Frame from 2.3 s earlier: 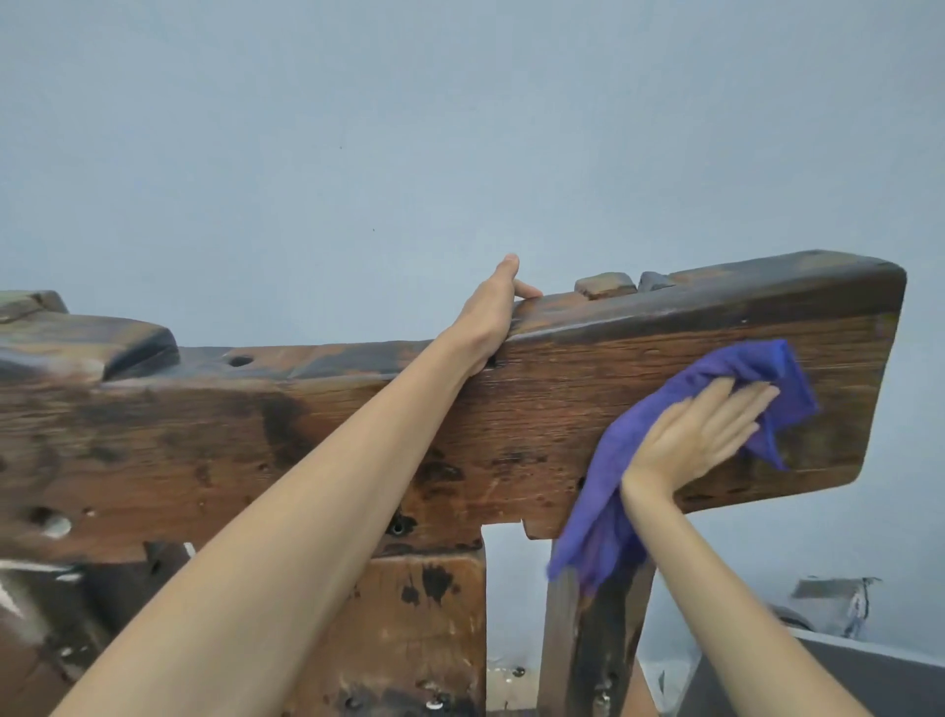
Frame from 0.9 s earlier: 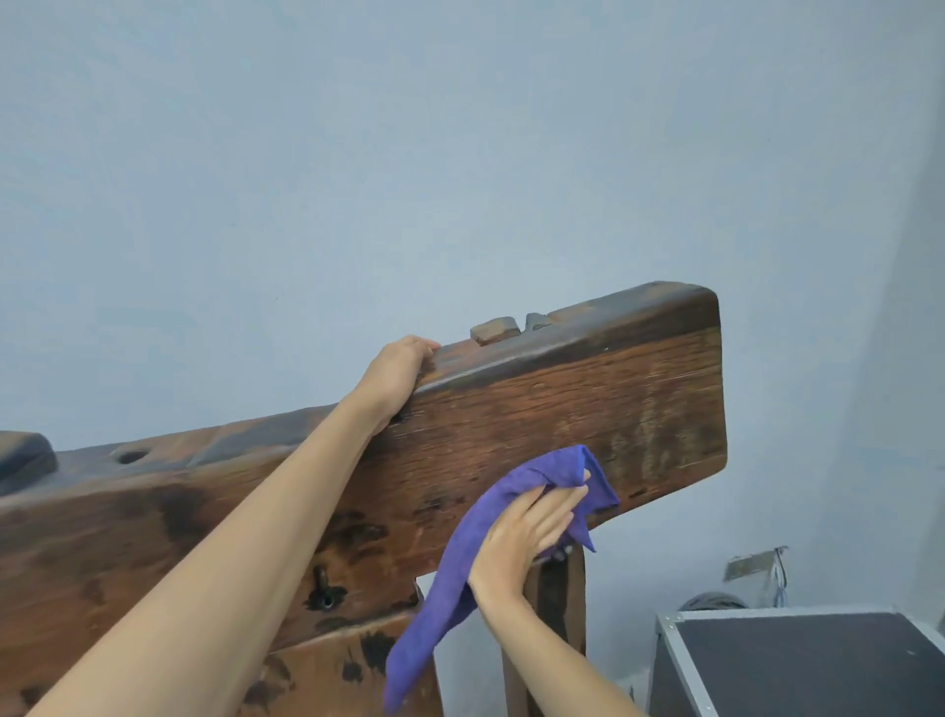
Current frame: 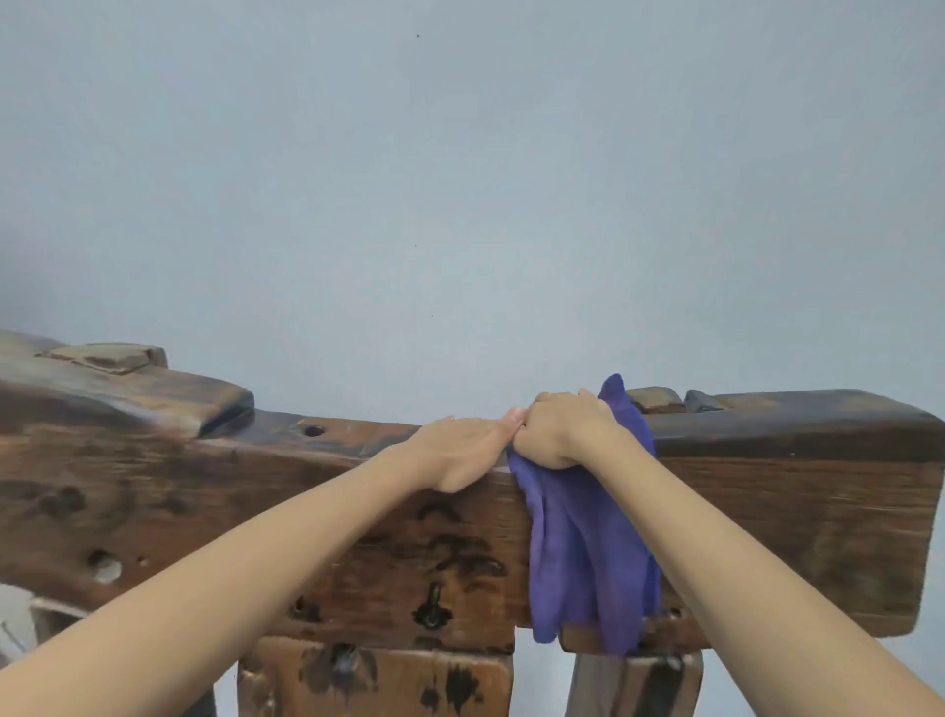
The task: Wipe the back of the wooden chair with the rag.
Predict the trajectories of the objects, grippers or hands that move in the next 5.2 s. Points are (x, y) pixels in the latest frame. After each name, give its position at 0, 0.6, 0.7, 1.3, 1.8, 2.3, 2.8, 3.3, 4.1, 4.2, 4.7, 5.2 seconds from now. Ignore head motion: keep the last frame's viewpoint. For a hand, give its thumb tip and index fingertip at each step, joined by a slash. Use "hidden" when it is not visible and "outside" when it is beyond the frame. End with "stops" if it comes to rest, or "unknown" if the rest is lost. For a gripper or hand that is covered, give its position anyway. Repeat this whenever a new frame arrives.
purple rag: (583, 532) (417, 537) (377, 527) (239, 512) (349, 629) (565, 609) (863, 585) (765, 636) (276, 567) (198, 541) outside (17, 558)
left hand: (521, 405)/(531, 416) (262, 407)/(276, 404) (198, 384)/(221, 379) (144, 369)/(171, 371) (277, 429)/(254, 439) (482, 438)/(479, 444) (641, 424)/(638, 408) (644, 433)/(633, 406) (14, 441)/(11, 373) outside outside outside
right hand: (525, 424)/(524, 431) (343, 408)/(355, 424) (303, 405)/(308, 427) (172, 429)/(194, 399) (294, 613)/(242, 571) (517, 587)/(465, 574) (787, 505)/(747, 467) (751, 570)/(800, 538) (210, 546)/(211, 492) (133, 515)/(137, 456) outside outside

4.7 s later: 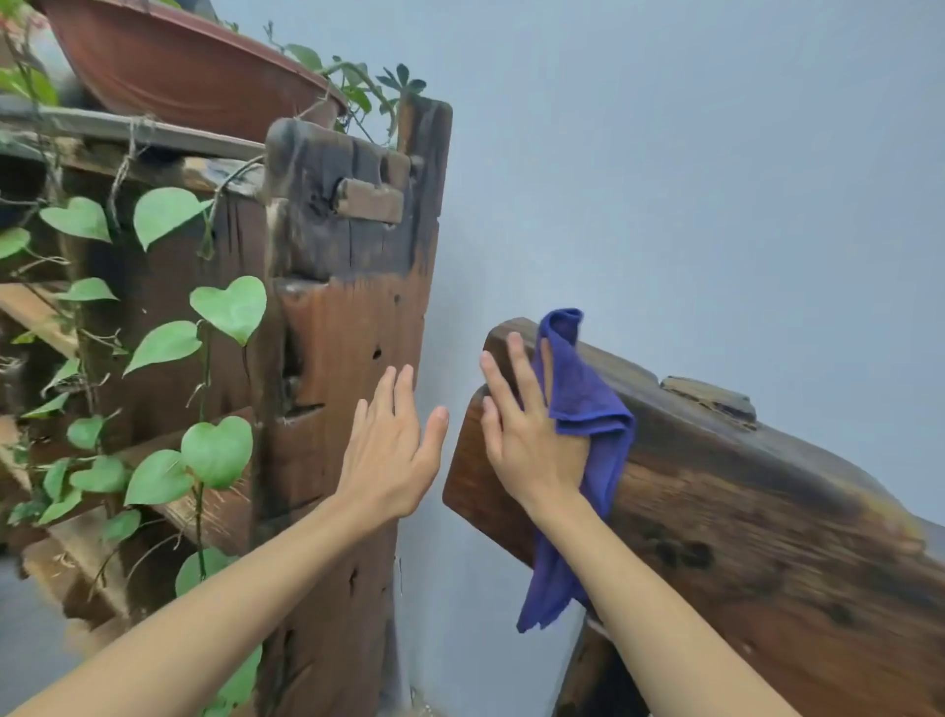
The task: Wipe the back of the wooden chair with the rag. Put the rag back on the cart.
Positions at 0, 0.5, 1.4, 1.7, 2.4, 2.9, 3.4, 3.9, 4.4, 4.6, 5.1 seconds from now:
purple rag: (591, 451) (566, 571) outside outside hidden hidden outside hidden hidden hidden hidden
left hand: (437, 406)/(405, 364) (464, 491)/(422, 432) outside outside outside unknown
right hand: (492, 401)/(493, 357) (511, 575)/(459, 542) outside outside unknown

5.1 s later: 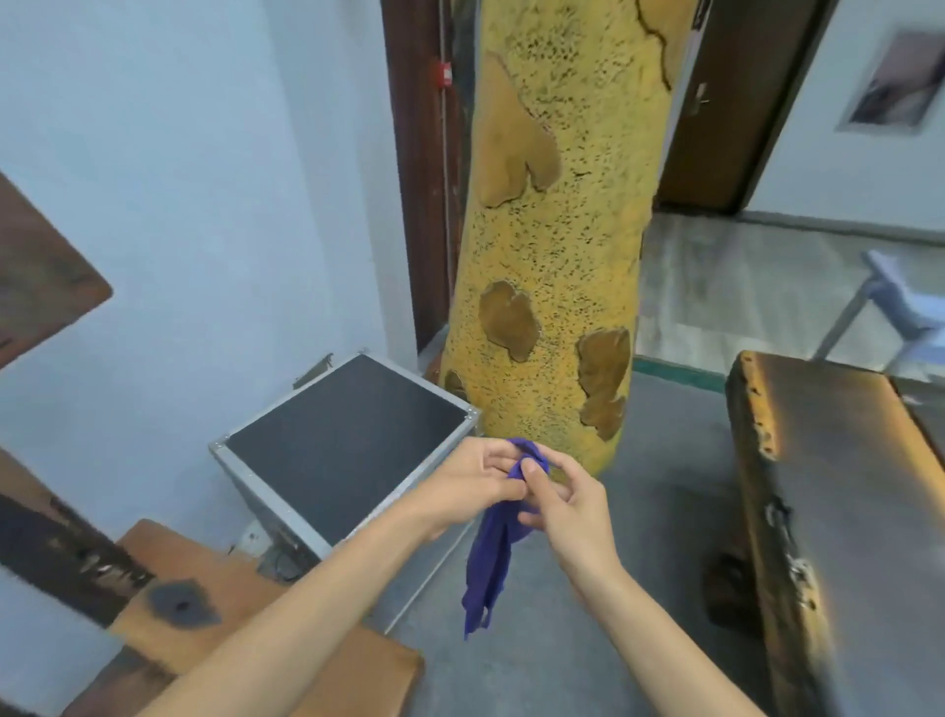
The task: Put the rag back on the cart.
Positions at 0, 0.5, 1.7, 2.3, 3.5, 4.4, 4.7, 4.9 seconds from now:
purple rag: (495, 535) (710, 439) (838, 264) (826, 233) (911, 213) outside outside outside
left hand: (516, 495)/(532, 474) (697, 402)/(714, 397) (774, 227)/(787, 221) (789, 206)/(799, 204) (943, 210)/(944, 209) outside outside outside
right hand: (520, 466)/(518, 450) (748, 400)/(731, 396) (937, 258)/(932, 259) (902, 230)/(897, 229) (938, 208)/(935, 207) outside outside outside

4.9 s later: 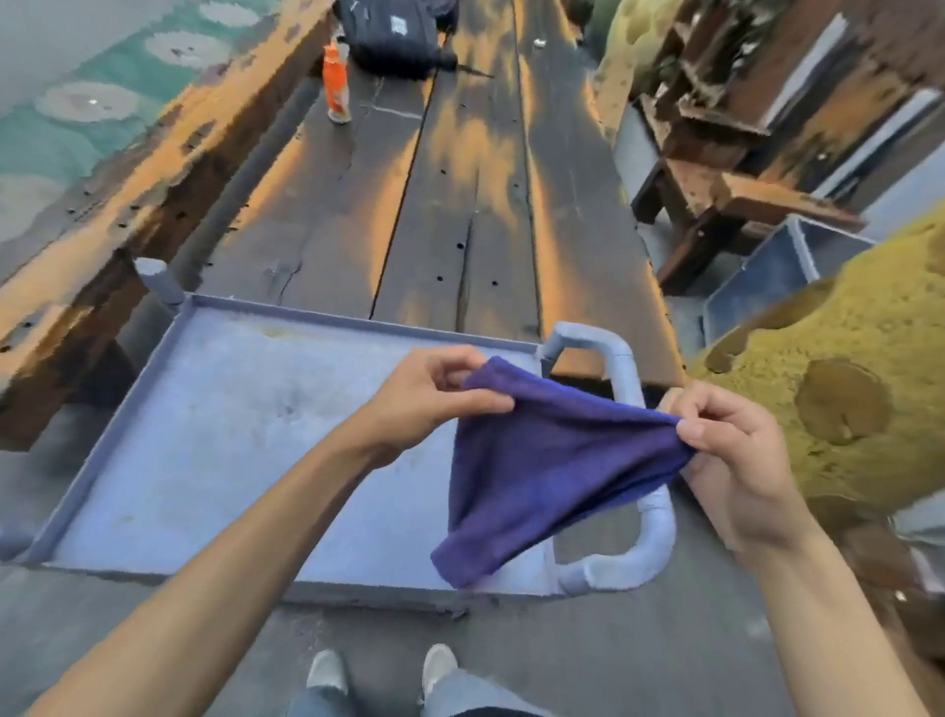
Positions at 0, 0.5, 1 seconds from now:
purple rag: (546, 458) (708, 403) (667, 459)
left hand: (506, 402)/(506, 386) (707, 306)/(721, 303) (716, 396)/(723, 401)
right hand: (677, 432)/(698, 442) (844, 464)/(852, 473) (770, 505)/(762, 508)

